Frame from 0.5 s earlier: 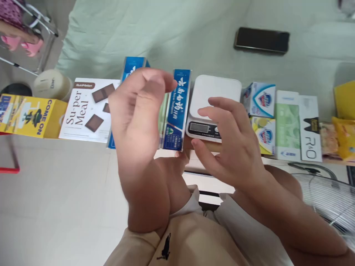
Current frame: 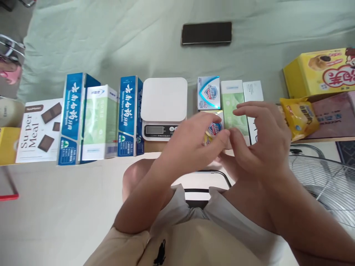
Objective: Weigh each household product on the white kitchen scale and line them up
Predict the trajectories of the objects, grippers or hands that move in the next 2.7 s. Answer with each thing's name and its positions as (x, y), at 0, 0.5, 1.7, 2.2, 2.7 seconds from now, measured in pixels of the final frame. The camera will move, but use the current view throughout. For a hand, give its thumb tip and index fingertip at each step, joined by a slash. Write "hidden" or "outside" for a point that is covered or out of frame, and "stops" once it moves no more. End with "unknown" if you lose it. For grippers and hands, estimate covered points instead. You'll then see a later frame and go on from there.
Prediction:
silver and black R&O toothpaste box: (255, 107) (261, 102) (273, 93) (284, 60) (167, 90)
left hand: (229, 129)/(225, 125) (330, 140)/(293, 102) (291, 118)/(269, 99) (283, 103)/(268, 71) (174, 104)/(173, 111)
right hand: (234, 128)/(233, 115) (275, 112)/(271, 93) unknown

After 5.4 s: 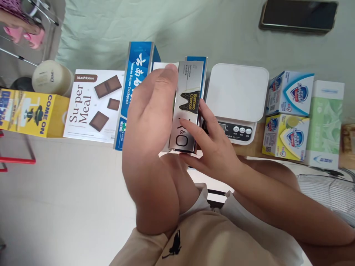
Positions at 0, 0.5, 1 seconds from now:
silver and black R&O toothpaste box: (187, 107) (188, 109) (205, 111)
right hand: (182, 149)/(178, 123) (180, 147)/(178, 126) (240, 159)/(249, 124)

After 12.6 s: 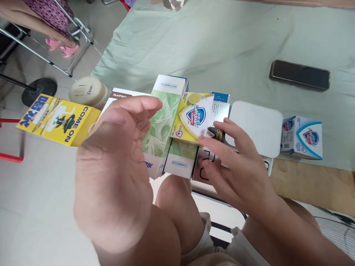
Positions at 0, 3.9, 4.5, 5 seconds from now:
blue Safeguard soap box: (304, 138) (191, 156) (187, 151) (187, 151)
right hand: (208, 159)/(198, 139) (189, 187)/(192, 166) (280, 215)/(281, 197) outside

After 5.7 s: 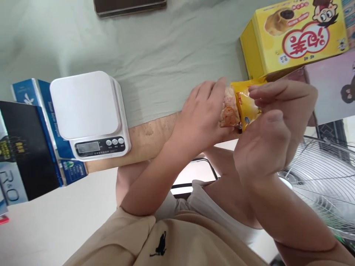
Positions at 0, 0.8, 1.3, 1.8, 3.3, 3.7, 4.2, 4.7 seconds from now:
pastry in clear wrapper: (228, 108) (79, 113) (75, 118) (71, 120) (151, 99) (141, 102) (72, 106) (61, 128)
left hand: (232, 128)/(230, 83) (103, 128)/(58, 90) (93, 131)/(52, 91) (95, 134)/(58, 94) (116, 84)/(116, 73) (71, 104)/(98, 123) (93, 151)/(83, 172) (76, 161)/(96, 161)
right hand: (263, 116)/(251, 99) (117, 136)/(114, 116) (110, 130)/(105, 115) unknown

